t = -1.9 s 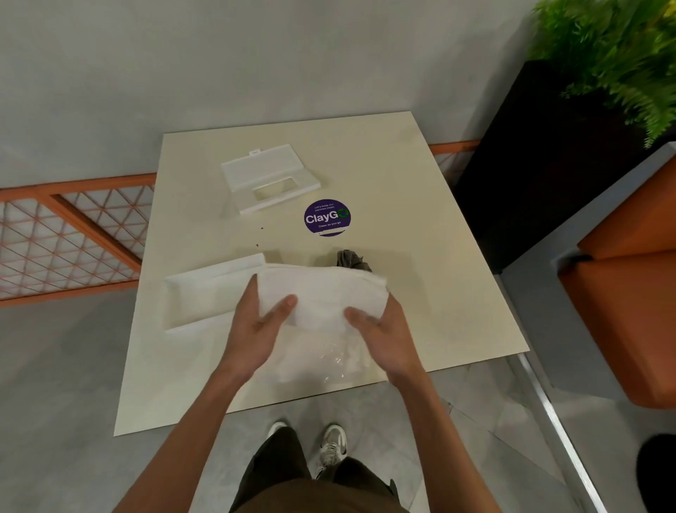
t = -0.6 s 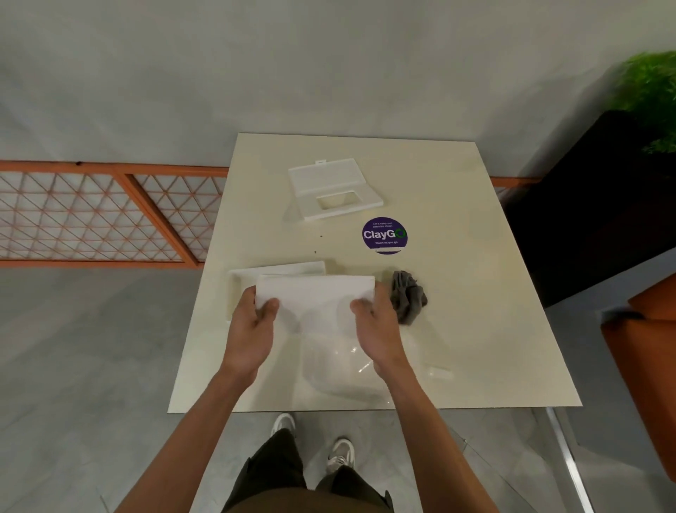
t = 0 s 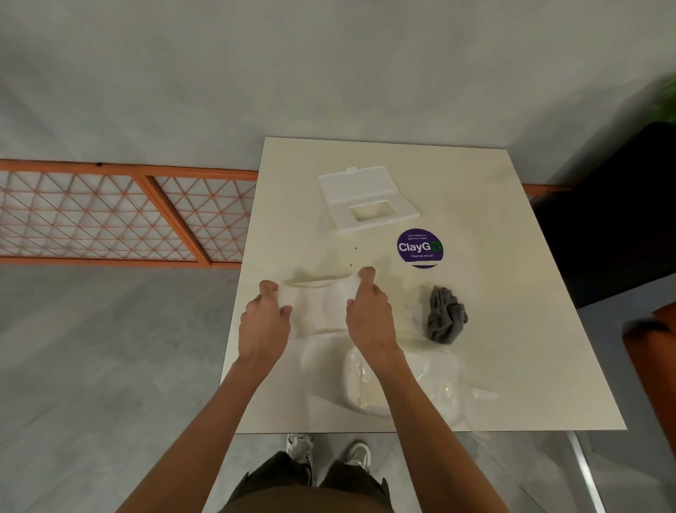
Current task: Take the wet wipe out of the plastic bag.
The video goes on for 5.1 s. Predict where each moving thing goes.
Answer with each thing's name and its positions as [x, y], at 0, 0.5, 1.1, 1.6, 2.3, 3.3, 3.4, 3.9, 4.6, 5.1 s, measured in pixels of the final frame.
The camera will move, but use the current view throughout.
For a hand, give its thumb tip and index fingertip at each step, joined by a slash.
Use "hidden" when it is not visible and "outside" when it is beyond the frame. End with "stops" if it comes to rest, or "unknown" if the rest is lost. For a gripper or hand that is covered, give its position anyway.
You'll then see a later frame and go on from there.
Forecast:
left hand: [286, 307]/[275, 293] [279, 331]/[285, 315] [276, 319]/[296, 299] [294, 315]/[308, 288] [488, 386]/[455, 380] [452, 381]/[447, 391] [455, 383]/[450, 392] [457, 384]/[452, 394] [476, 409]/[447, 355] [464, 409]/[435, 348]
right hand: [358, 302]/[363, 278] [351, 320]/[352, 289] [350, 313]/[329, 287] [356, 306]/[340, 283] [491, 374]/[485, 368] [455, 373]/[463, 358] [457, 376]/[467, 369] [457, 382]/[461, 382] [460, 387]/[453, 372] [471, 375]/[469, 369]

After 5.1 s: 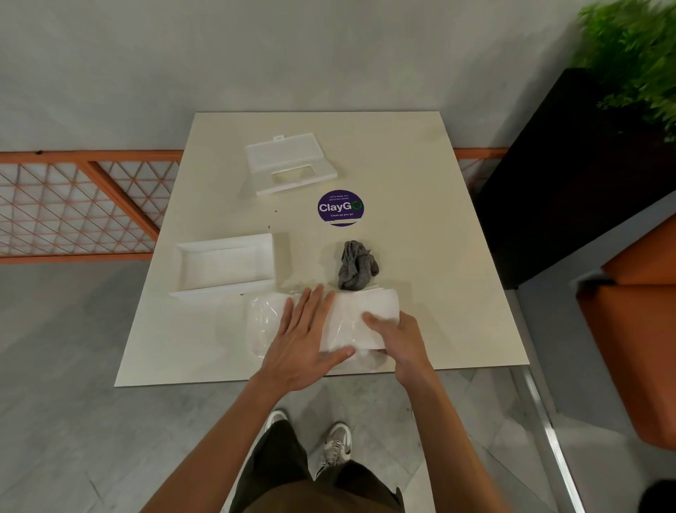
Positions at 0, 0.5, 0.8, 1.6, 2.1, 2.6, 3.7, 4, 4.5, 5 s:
stack of white wet wipes: [354, 319] [396, 309] [421, 274] [311, 302] [317, 305] [318, 309] [320, 311] [322, 299] [279, 279] [220, 253]
left hand: [351, 345]/[328, 291] [351, 347]/[327, 296] [345, 318]/[331, 285] [289, 308]/[266, 273] [296, 322]/[298, 292] [297, 319]/[293, 293] [298, 318]/[299, 293] [290, 306]/[273, 279] [235, 276]/[241, 263] [164, 253]/[178, 242]
right hand: [366, 316]/[369, 313] [425, 299]/[430, 284] [444, 268]/[448, 247] [341, 317]/[354, 280] [350, 316]/[343, 291] [352, 321]/[346, 305] [327, 329]/[337, 288] [352, 316]/[363, 279] [311, 253]/[319, 244] [253, 244]/[260, 236]

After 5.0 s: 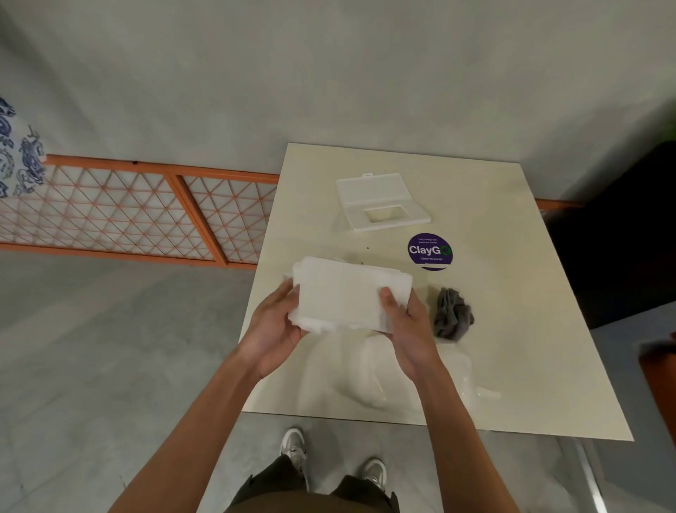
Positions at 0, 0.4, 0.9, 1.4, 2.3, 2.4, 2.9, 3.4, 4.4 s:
stack of white wet wipes: [351, 296] [339, 290] [326, 276] [320, 283] [327, 299] [327, 300] [324, 304] [323, 304] [329, 303]
left hand: [305, 292]/[312, 281] [280, 265]/[299, 274] [287, 252]/[279, 238] [287, 283]/[286, 254] [302, 281]/[307, 273] [301, 283]/[306, 278] [293, 284]/[291, 274] [291, 285]/[291, 269] [279, 313]/[303, 282]
right hand: [384, 291]/[383, 282] [367, 281]/[376, 273] [353, 285]/[354, 276] [357, 294]/[361, 247] [360, 281]/[357, 274] [362, 282]/[358, 278] [372, 293]/[375, 292] [366, 298]/[371, 299] [374, 306]/[354, 285]

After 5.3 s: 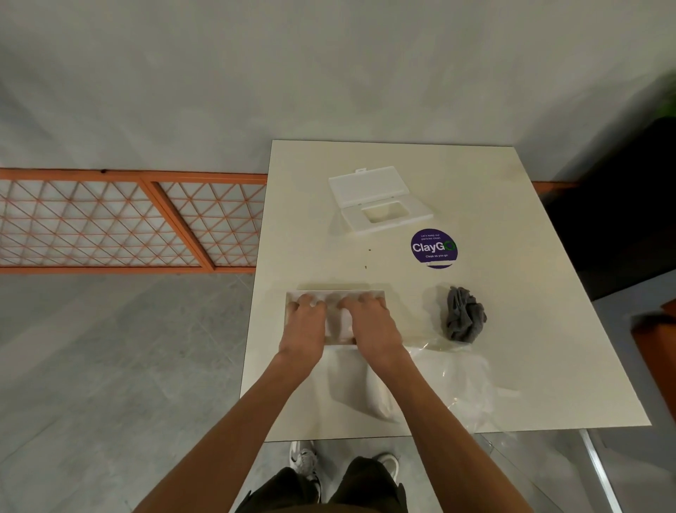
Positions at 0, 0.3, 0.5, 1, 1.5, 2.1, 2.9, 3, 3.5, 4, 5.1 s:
stack of white wet wipes: [336, 319] [338, 315] [350, 322] stops
stack of white wet wipes: hidden hidden hidden hidden [458, 382] [462, 385] [564, 359] [577, 352] [494, 359] [471, 374] [462, 370]
left hand: [314, 329]/[322, 302] [313, 326]/[322, 299] [339, 323]/[339, 303] [448, 386]/[449, 384] [460, 404]/[457, 386] [449, 402]/[444, 377] [466, 391]/[447, 379] [485, 376]/[462, 365] [440, 352]/[442, 334] [421, 369]/[423, 357] [412, 359]/[410, 383]
right hand: [360, 322]/[340, 301] [366, 319]/[349, 297] [380, 317]/[375, 309] [516, 371]/[511, 370] [489, 388]/[493, 394] [489, 383]/[504, 393] [575, 367]/[576, 343] [590, 362]/[591, 334] [526, 362]/[533, 336] [499, 369]/[506, 347] [433, 418]/[430, 395]

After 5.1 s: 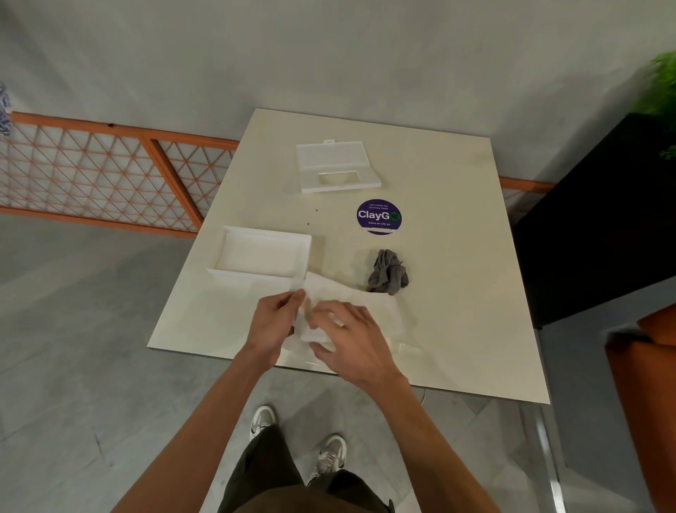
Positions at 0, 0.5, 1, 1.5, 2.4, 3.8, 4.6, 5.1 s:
stack of white wet wipes: [351, 308] [340, 307] [350, 302] [330, 300] [253, 246] [259, 245] [256, 249] [254, 250]
left hand: [303, 289]/[303, 314] [309, 299]/[313, 301] [308, 297]/[312, 306] [310, 291]/[312, 286] [218, 222]/[236, 211] [221, 235]/[224, 228] [217, 235]/[214, 238] [215, 237]/[211, 252]
right hand: [313, 344]/[315, 324] [368, 288]/[369, 288] [314, 314]/[318, 312] [325, 290]/[328, 281] [263, 219]/[264, 228] [299, 243]/[307, 229] [296, 256]/[301, 249] [290, 253]/[290, 248]

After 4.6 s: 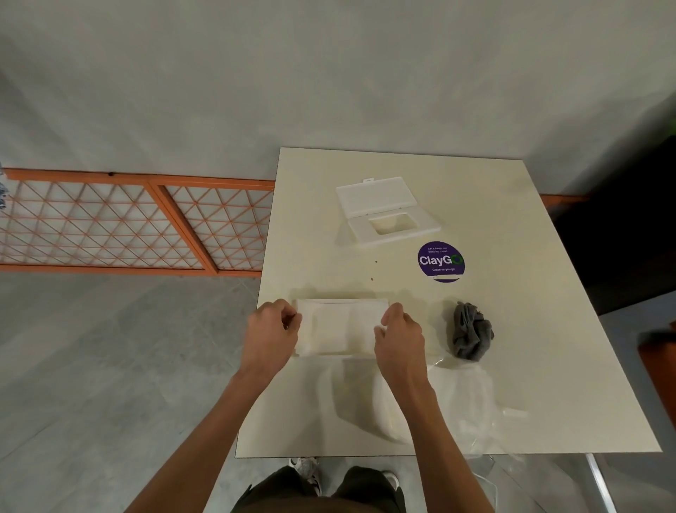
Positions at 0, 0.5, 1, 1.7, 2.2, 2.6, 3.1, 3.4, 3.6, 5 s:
stack of white wet wipes: [340, 327] [336, 328] [335, 326] [346, 326] [344, 326] [348, 323] [344, 330] [346, 330] [364, 336] [364, 336]
left hand: [295, 317]/[294, 321] [292, 318]/[291, 337] [311, 326]/[300, 345] [305, 337]/[329, 315] [317, 332]/[319, 308] [314, 337]/[329, 313] [317, 337]/[328, 311] [313, 341]/[327, 312] [348, 332]/[349, 313] [446, 417]/[447, 388]
right hand: [384, 329]/[388, 321] [373, 324]/[373, 318] [339, 331]/[335, 326] [367, 340]/[367, 313] [361, 339]/[368, 305] [343, 335]/[338, 310] [370, 343]/[370, 310] [371, 335]/[369, 305] [393, 329]/[392, 314] [467, 400]/[469, 383]

